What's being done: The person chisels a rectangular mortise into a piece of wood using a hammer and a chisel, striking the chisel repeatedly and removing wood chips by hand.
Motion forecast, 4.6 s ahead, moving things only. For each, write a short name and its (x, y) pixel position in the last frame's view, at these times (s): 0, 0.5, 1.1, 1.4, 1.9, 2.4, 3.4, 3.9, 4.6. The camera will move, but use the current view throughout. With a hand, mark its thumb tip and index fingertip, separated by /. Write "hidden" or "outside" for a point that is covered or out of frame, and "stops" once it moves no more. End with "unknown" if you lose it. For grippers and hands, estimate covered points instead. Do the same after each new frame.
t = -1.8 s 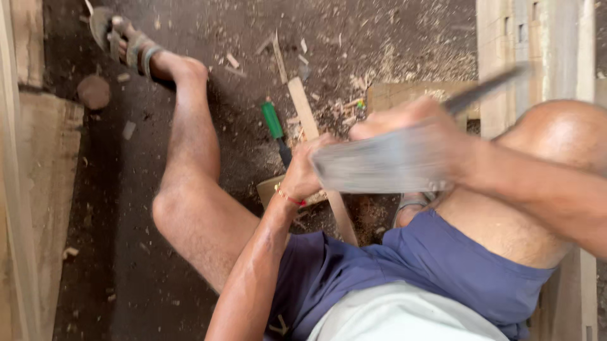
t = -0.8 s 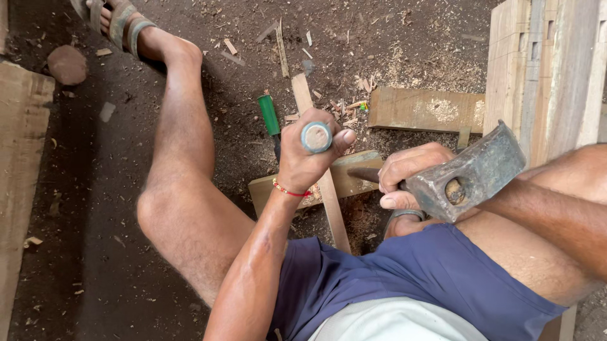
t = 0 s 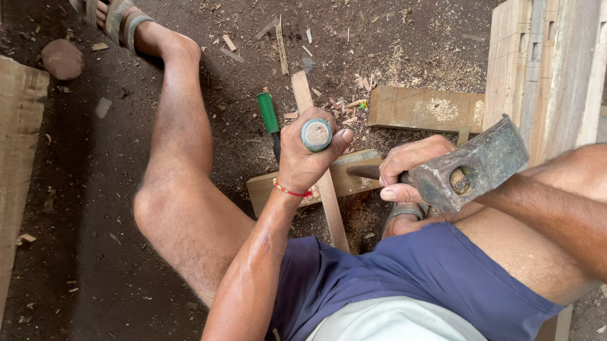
adze-shaped metal hammer with dark handle: (463, 170) (463, 173) (473, 162) (456, 131) (430, 165) (463, 178) (366, 153) (360, 170) (557, 69)
green-handled chisel with metal ring: (316, 135) (328, 137) (332, 143) (338, 145) (328, 152) (333, 157) hidden hidden (311, 119)
left hand: (352, 134)/(334, 133) (361, 139)/(343, 134) (359, 137)/(345, 133) (362, 142)/(349, 137) (353, 154)/(343, 139) (359, 160)/(349, 142) (351, 171)/(348, 145) (351, 166)/(341, 160) (344, 120)/(332, 115)
right hand: (383, 200)/(389, 188) (387, 203)/(392, 190) (394, 182)/(407, 171) (398, 177)/(402, 159) (384, 174)/(394, 143) (382, 165)/(389, 137) (375, 153)/(374, 145) (384, 140)/(375, 136) (459, 91)/(491, 82)

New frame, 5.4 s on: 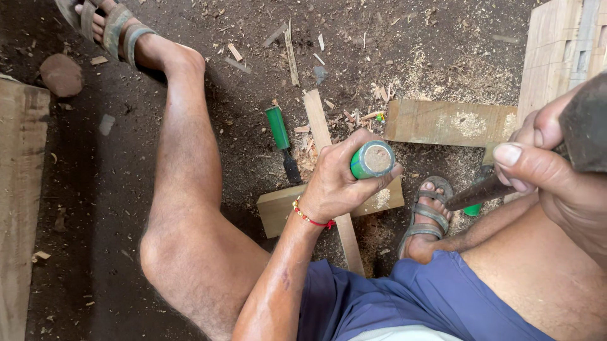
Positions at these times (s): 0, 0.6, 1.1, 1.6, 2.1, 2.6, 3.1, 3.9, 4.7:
adze-shaped metal hammer with dark handle: (586, 128) (590, 124) (576, 131) outside (500, 191) (430, 207) (563, 180) (511, 209) (512, 213)
green-handled chisel with metal ring: (365, 163) (374, 174) (374, 176) (379, 185) (365, 183) (350, 184) (315, 179) (283, 190) (287, 191)
left hand: (398, 174)/(383, 152) (402, 188)/(393, 162) (399, 190)/(393, 161) (395, 199)/(394, 175) (381, 199)/(383, 169) (381, 191)/(375, 177) (363, 171)/(340, 172) (295, 179)/(275, 182) (300, 181)/(284, 183)
right hand: (509, 153)/(548, 146) (487, 158)/(519, 140) (457, 166)/(489, 165) (467, 151)/(487, 151) (448, 167)/(457, 158) (403, 194)/(420, 185) (429, 203)/(451, 194) (423, 242)/(437, 230) (423, 247)/(436, 232)

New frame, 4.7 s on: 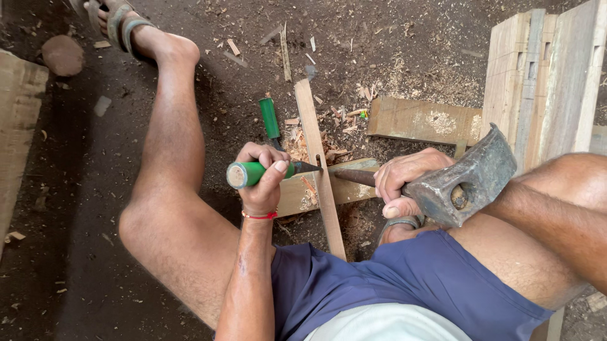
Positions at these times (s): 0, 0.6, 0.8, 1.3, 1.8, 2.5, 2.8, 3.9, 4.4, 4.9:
adze-shaped metal hammer with dark handle: (460, 183) (356, 177) (285, 163) (318, 171) (385, 209) (383, 209) (473, 196) (465, 226) stops
green-handled chisel with metal ring: (270, 171) (273, 188) (274, 192) hidden hidden (317, 153) (296, 144) (339, 201) (338, 193) (339, 195)
left hand: (282, 162)/(268, 164) (287, 164)/(280, 146) (310, 181)/(291, 158) (322, 174)/(301, 148) (316, 152)/(325, 152) (337, 153)/(326, 150) (331, 132)/(313, 138) (358, 236)/(362, 209) (361, 223)/(359, 198) (365, 225)/(362, 201)
right hand: (388, 215)/(400, 204) (343, 164)/(343, 148) (328, 160)/(323, 149) (338, 155)/(325, 144) (356, 166)/(371, 152) (366, 184)/(376, 164) (392, 211)/(407, 203) (389, 239)/(400, 224) (389, 235)/(401, 225) (391, 239)/(401, 226)

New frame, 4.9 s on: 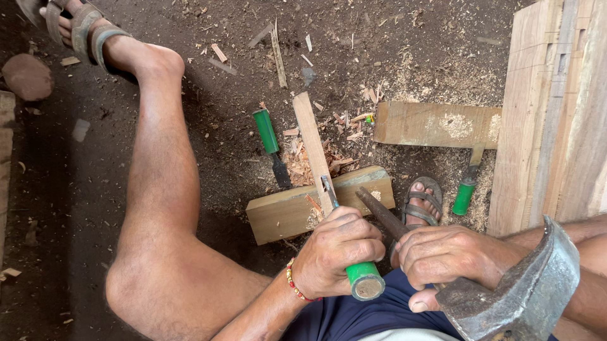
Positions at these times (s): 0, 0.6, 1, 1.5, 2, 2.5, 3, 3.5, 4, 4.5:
adze-shaped metal hammer with dark handle: (505, 298) (507, 297) (505, 297) (511, 296) (517, 286) (466, 289) (434, 302) (488, 270) (508, 212) (465, 209)
green-handled chisel with metal ring: (350, 246) (351, 244) (351, 243) (337, 241) (355, 246) (351, 242) (346, 248) (325, 211) (328, 203) (339, 218)
left hand: (382, 283)/(378, 257) (381, 281)/(379, 256) (381, 279)/(378, 255) (369, 254)/(360, 240) (389, 278)/(381, 252) (380, 273)/(372, 248) (380, 257)/(366, 239) (346, 238)/(358, 203) (343, 225)/(354, 203) (349, 231)/(358, 220)
right hand: (415, 307)/(425, 289) (415, 308)/(426, 288) (414, 306)/(427, 288) (411, 301)/(424, 286) (406, 304)/(426, 286) (427, 291)/(440, 258) (428, 264)/(415, 238) (424, 244)/(426, 222) (438, 218)/(429, 209) (410, 217)/(399, 207)

